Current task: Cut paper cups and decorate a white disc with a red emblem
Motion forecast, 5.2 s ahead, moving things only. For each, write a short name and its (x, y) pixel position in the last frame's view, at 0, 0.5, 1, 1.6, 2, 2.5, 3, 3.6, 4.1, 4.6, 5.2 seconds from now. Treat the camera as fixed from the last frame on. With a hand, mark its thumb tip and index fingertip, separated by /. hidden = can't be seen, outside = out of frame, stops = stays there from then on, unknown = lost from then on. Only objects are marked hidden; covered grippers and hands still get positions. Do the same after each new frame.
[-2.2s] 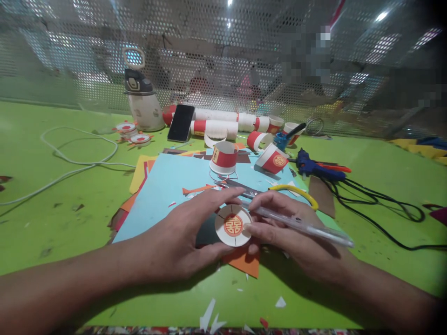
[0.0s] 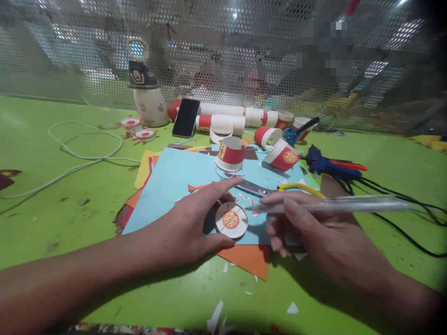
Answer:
clear silver pen: (327, 206) (297, 209) (295, 213) (297, 216) stops
left hand: (227, 236)/(239, 181) (230, 237)/(243, 184) (230, 238)/(240, 183) (230, 239)/(241, 182) (231, 238)/(242, 183) (231, 238)/(243, 185) (232, 237)/(244, 184) (231, 237)/(244, 184) (233, 235)/(245, 188) (231, 235)/(247, 189) (231, 234)/(250, 190)
right hand: (280, 201)/(262, 207) (259, 211)/(261, 224) (256, 215)/(256, 226) (255, 217)/(257, 228) (255, 219)/(256, 230) (254, 219)/(256, 231) stops

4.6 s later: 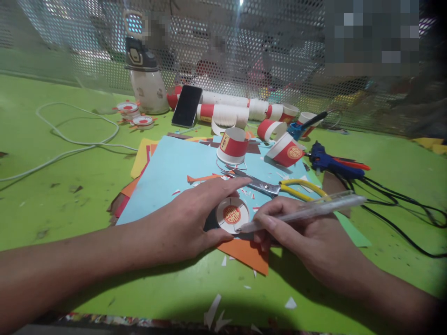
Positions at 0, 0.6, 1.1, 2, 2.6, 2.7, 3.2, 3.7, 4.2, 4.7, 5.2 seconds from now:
white paper disc with red emblem: (233, 215) (233, 215) (235, 216) (241, 222) (247, 214) (245, 215) (234, 212) stops
clear silver pen: (302, 214) (303, 214) (303, 213) (307, 216) (315, 211) (314, 212) (337, 208) (307, 205) (301, 212) stops
left hand: (231, 229)/(250, 182) (231, 228)/(254, 183) (232, 229)/(256, 186) (241, 239)/(259, 184) (241, 235)/(261, 184) (239, 234)/(258, 183) (231, 232)/(244, 175) (227, 231)/(244, 178) stops
right hand: (257, 216)/(258, 232) (256, 214)/(257, 229) (256, 217)/(261, 237) (263, 202)/(255, 195) (262, 217)/(259, 201) (261, 220)/(257, 203) (287, 192)/(276, 183) (265, 207)/(263, 215) (259, 213)/(258, 222) (258, 214)/(256, 223) (258, 215)/(256, 226)

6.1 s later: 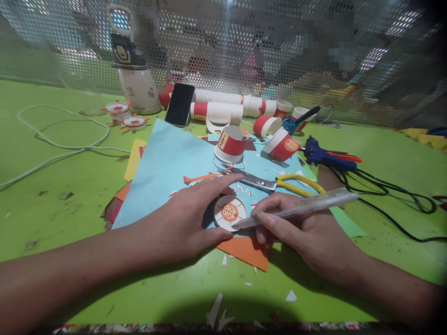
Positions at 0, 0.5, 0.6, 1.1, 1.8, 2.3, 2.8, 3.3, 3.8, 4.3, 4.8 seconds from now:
white paper disc with red emblem: (230, 213) (230, 213) (230, 214) (230, 213) (231, 213) (232, 215) (235, 217) (247, 223) (245, 223) (244, 222) (233, 218)
clear silver pen: (296, 210) (297, 209) (297, 209) (297, 209) (297, 211) (295, 212) (312, 204) (315, 212) (317, 211) (317, 219) (332, 204)
left hand: (223, 229)/(241, 177) (226, 228)/(242, 179) (224, 228)/(242, 178) (227, 229)/(242, 179) (230, 229)/(245, 180) (230, 228)/(246, 182) (233, 233)/(251, 183) (243, 245)/(262, 184) (241, 246)/(252, 174) (238, 245)/(257, 179) (233, 236)/(252, 178)
right hand: (256, 214)/(257, 225) (255, 212)/(256, 221) (256, 215)/(257, 224) (257, 214)/(258, 225) (255, 215)/(258, 228) (254, 216)/(255, 230) (273, 192)/(263, 186) (258, 212)/(260, 198) (265, 206)/(266, 197) (258, 219)/(261, 202) (279, 192)/(272, 186)

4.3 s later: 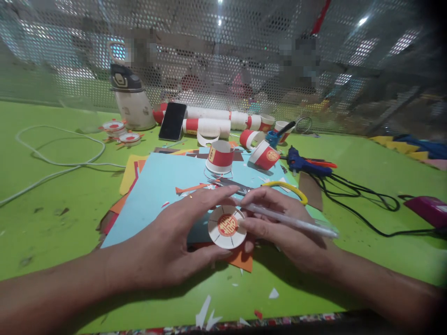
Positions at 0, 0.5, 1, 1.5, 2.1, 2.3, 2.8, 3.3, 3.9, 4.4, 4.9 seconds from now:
white paper disc with red emblem: (228, 226) (219, 223) (216, 228) (214, 227) (218, 228) stops
clear silver pen: (286, 220) (298, 206) (274, 204) (275, 203) (276, 211) (276, 213) stops
left hand: (224, 247)/(236, 188) (220, 240)/(234, 187) (206, 249)/(236, 201) (217, 255)/(232, 197) (220, 242)/(236, 191) (220, 243)/(231, 185) (221, 242)/(232, 187) (217, 242)/(234, 191) stops
right hand: (239, 223)/(243, 208) (257, 198)/(253, 193) (244, 211)/(245, 227) (247, 208)/(247, 219) (241, 222)/(245, 230) (239, 226)/(243, 229) (241, 227)/(244, 234) stops

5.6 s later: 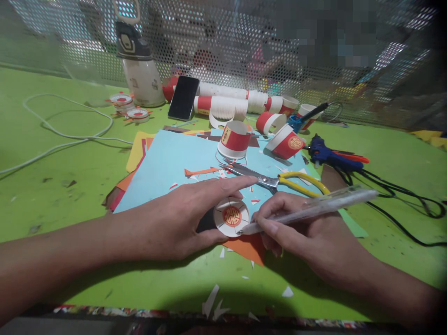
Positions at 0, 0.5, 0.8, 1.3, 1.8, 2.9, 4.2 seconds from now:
clear silver pen: (309, 210) (310, 210) (310, 212) (312, 211) (313, 212) (396, 189) (324, 226)
left hand: (230, 230)/(258, 181) (232, 233)/(260, 184) (232, 232)/(261, 184) (231, 234)/(261, 187) (231, 235)/(261, 188) (230, 232)/(256, 181) (239, 240)/(260, 173)
right hand: (260, 224)/(261, 232) (258, 220)/(260, 229) (259, 224)/(261, 233) (261, 223)/(262, 231) (258, 224)/(259, 233) (309, 182)/(300, 186) (256, 217)/(257, 210)

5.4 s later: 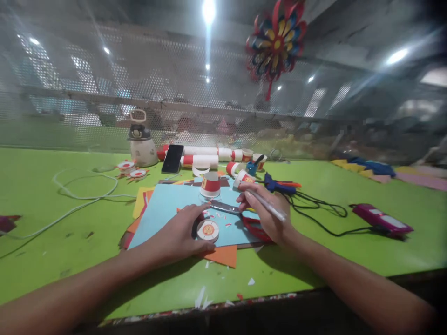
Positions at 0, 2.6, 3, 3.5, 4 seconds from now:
clear silver pen: (265, 205) (229, 190) stops
black pen with blue tip: (258, 161) hidden (272, 146) (240, 183) (230, 201)
left hand: (212, 244)/(211, 205) (202, 244)/(213, 215) (203, 242)/(211, 213) (211, 253)/(212, 206) (213, 248)/(214, 209)

